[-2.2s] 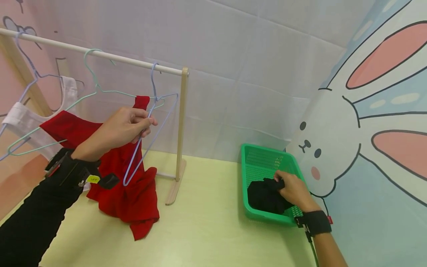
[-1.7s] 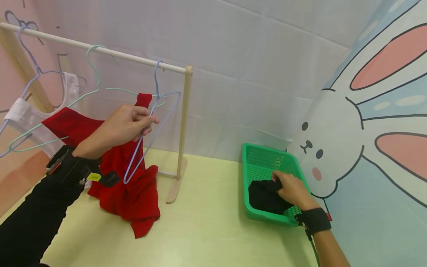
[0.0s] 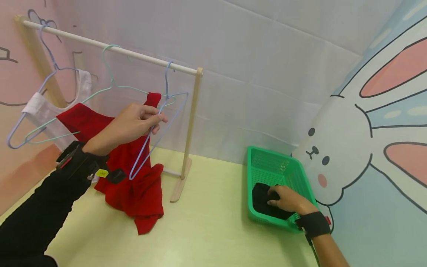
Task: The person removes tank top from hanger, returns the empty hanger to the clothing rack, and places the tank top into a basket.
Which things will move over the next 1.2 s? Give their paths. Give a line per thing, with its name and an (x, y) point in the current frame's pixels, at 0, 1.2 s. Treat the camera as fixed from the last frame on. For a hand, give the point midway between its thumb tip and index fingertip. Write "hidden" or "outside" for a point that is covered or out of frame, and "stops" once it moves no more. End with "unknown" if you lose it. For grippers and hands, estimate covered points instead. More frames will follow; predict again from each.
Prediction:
left hand: (163, 119) (146, 106)
right hand: (267, 199) (247, 175)

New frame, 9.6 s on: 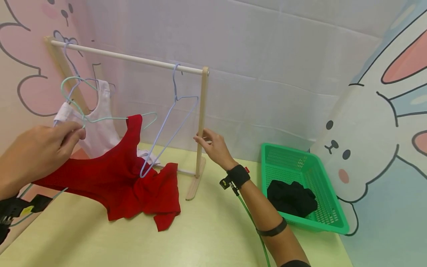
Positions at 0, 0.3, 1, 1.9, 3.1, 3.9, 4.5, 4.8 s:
red tank top: (122, 179) (122, 181) (121, 185) (120, 189) (121, 191) stops
mint green hanger: (87, 123) (85, 125) (84, 134) (80, 142) (79, 152) (82, 154) stops
left hand: (82, 134) (79, 137) (77, 147) (75, 153) (73, 167) (78, 164) stops
right hand: (195, 138) (195, 138) (194, 137) (194, 143) (146, 158) (121, 152) (118, 150) (118, 150)

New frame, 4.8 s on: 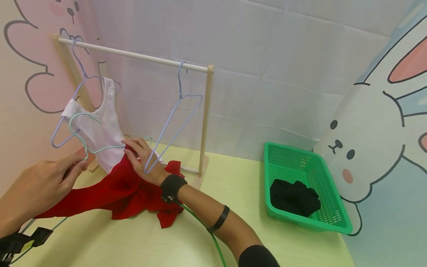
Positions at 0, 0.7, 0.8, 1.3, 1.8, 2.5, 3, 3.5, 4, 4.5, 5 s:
left hand: (84, 160) (85, 167) (85, 166) (84, 164) (84, 165) (84, 166) (82, 169) stops
right hand: (122, 147) (124, 148) (124, 148) (126, 147) (129, 146) (133, 145) (135, 145) (136, 145) (137, 145) stops

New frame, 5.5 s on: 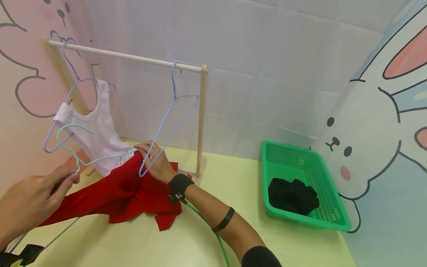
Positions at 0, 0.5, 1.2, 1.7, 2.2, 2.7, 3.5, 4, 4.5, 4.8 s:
right hand: (136, 148) (137, 149) (139, 149) (142, 148) (143, 148) (145, 149) stops

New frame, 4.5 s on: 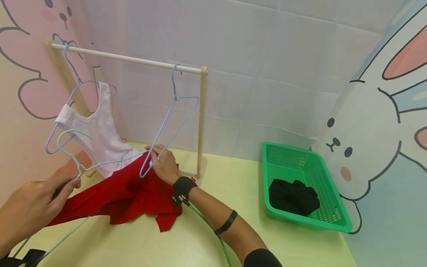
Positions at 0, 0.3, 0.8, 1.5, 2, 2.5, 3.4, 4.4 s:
right hand: (148, 150) (149, 150) (150, 149) (152, 149) (153, 149) (153, 150) (155, 151) (157, 154)

